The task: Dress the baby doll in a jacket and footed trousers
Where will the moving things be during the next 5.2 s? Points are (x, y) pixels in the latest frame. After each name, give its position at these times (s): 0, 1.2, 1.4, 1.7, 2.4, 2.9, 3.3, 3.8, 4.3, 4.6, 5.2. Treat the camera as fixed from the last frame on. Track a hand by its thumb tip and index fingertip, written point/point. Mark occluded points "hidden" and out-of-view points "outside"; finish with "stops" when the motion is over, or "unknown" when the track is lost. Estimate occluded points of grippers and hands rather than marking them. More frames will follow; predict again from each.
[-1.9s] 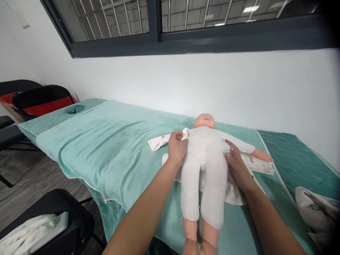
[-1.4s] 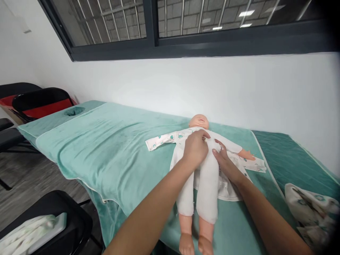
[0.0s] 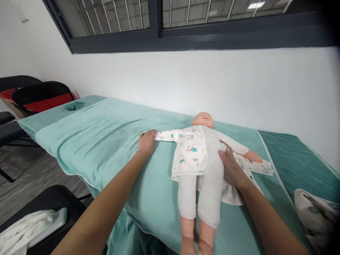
baby doll with white cloth body: (211, 161) (205, 161) (205, 160) (204, 159) (200, 142) (201, 165) (199, 169) (194, 144) (202, 161) (198, 173) (198, 173)
white patterned baby jacket: (192, 149) (187, 149) (187, 149) (188, 148) (188, 139) (221, 174) (232, 163) (236, 163) (221, 152) (215, 157) (203, 148)
left hand: (152, 137)/(158, 131) (156, 137)/(162, 127) (155, 139)/(160, 129) (177, 135)/(182, 131) (237, 153)/(238, 153) (231, 142)/(239, 140) (228, 143)/(233, 142) (228, 148)/(225, 150) (222, 135)/(220, 136) (223, 140)/(226, 129) (193, 138)/(198, 132)
right hand: (220, 150)/(219, 139) (217, 154)/(216, 140) (217, 154)/(216, 140) (217, 151)/(216, 141) (218, 157)/(213, 146) (231, 156)/(239, 164) (264, 150)/(273, 158) (278, 144)/(280, 151) (231, 160)/(225, 140) (225, 166)/(218, 144) (234, 158)/(231, 148)

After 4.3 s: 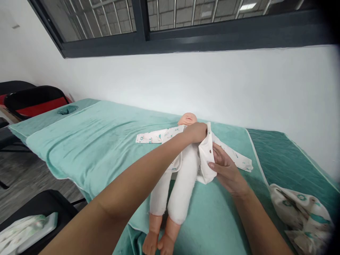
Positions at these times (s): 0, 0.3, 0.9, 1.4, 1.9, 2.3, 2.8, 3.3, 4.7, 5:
baby doll with white cloth body: (189, 161) (184, 174) (184, 174) (184, 174) (184, 174) (184, 174) (184, 174) (184, 174) (185, 164) (185, 162)
white patterned baby jacket: (206, 152) (200, 157) (189, 149) (179, 152) (185, 151) (184, 154) (178, 154) (182, 155) (187, 144) (187, 141)
left hand: (207, 136)/(205, 137) (206, 141)/(210, 129) (177, 139)/(182, 134) (152, 179)/(157, 167) (160, 175)/(164, 165) (151, 175)/(154, 167) (149, 174)/(152, 175) (154, 158)/(157, 155) (171, 135)/(174, 133) (172, 134)/(174, 132)
right hand: (209, 160)/(207, 140) (204, 166)/(200, 145) (214, 158)/(211, 149) (209, 179)/(205, 167) (200, 181)/(204, 174) (208, 184)/(212, 177) (195, 190)/(188, 174) (216, 168)/(213, 164) (200, 141)/(198, 139) (199, 140)/(198, 137)

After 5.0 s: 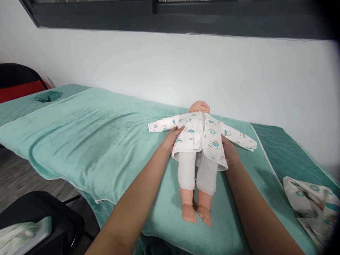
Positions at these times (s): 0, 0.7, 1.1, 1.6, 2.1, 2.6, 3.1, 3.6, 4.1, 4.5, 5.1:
baby doll with white cloth body: (199, 156) (199, 155) (201, 141) stops
white patterned baby jacket: (201, 135) (201, 135) (201, 135) (202, 135) (204, 136) (226, 142) (230, 145) (231, 147) (233, 150) (236, 151) (278, 175)
white patterned baby trousers: (314, 208) (314, 208) (314, 208) (314, 208) (314, 208) (314, 208) (314, 208) (314, 208) (314, 208) (314, 208) (278, 211)
left hand: (185, 127)/(184, 124) (169, 119)/(176, 120) (150, 119)/(153, 117) (154, 127)/(150, 121) (180, 158)/(186, 146) (172, 136)/(172, 144) (160, 135)/(163, 142) (159, 140)/(155, 136) (161, 143)/(158, 135) (167, 148)/(170, 143) (209, 224)/(210, 202)
right hand: (214, 134)/(212, 130) (220, 133)/(214, 130) (238, 137)/(237, 132) (252, 155)/(261, 148) (221, 166)/(220, 155) (239, 151)/(232, 154) (255, 159)/(252, 152) (257, 162)/(259, 163) (264, 167)/(261, 177) (260, 199)/(261, 191) unknown

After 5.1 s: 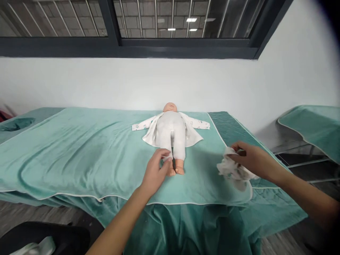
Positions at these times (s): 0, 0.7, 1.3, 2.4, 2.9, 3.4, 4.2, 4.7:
white patterned baby trousers: (216, 156) (143, 160) (160, 161) (160, 167) (162, 165) (162, 165) (170, 165) (175, 184)
left hand: (174, 161)/(174, 154) (133, 116)/(130, 113) (140, 117)/(141, 130) (161, 138)/(168, 132) (166, 149)/(171, 143) (165, 155)/(171, 149) (177, 152)/(179, 148) (178, 166)/(180, 168)

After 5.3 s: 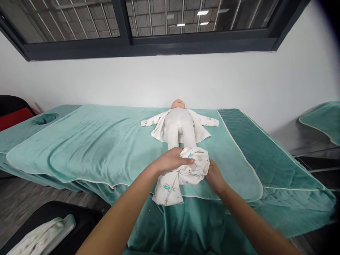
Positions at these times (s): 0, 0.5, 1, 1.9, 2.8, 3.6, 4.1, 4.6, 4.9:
white patterned baby trousers: (183, 171) (182, 164) (180, 159) (180, 155) (174, 147) (171, 151) (173, 147) (171, 149) (174, 144)
left hand: (195, 163)/(196, 160) (190, 152)/(191, 147) (182, 139)/(183, 138) (178, 136)/(181, 134) (177, 125)/(176, 129) (171, 132)/(170, 133) (174, 138)/(171, 133) (169, 133)/(167, 133) (173, 137)/(172, 131)
right hand: (196, 161)/(193, 154) (193, 152)/(194, 142) (196, 143)/(194, 139) (199, 142)/(198, 139) (176, 132)/(177, 133) (172, 141)/(175, 142) (176, 127)/(172, 128) (172, 144)/(171, 143) (174, 130)/(171, 129)

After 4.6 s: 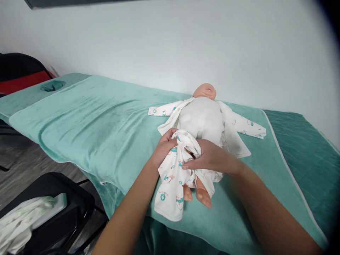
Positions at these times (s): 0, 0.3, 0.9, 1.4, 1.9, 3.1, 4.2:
white patterned baby trousers: (181, 169) (188, 162) (186, 162) (197, 158) (192, 158) (189, 162) (194, 182)
left hand: (183, 139)/(180, 137) (189, 153)/(188, 137) (181, 141)/(181, 138) (190, 154)/(190, 137) (179, 143)/(184, 132) (181, 144)/(183, 134) (191, 183)/(189, 178)
right hand: (184, 164)/(184, 158) (192, 138)/(188, 133) (184, 156)/(181, 150) (191, 139)/(187, 134) (190, 140)/(188, 138) (187, 156)/(185, 153) (194, 164)/(187, 164)

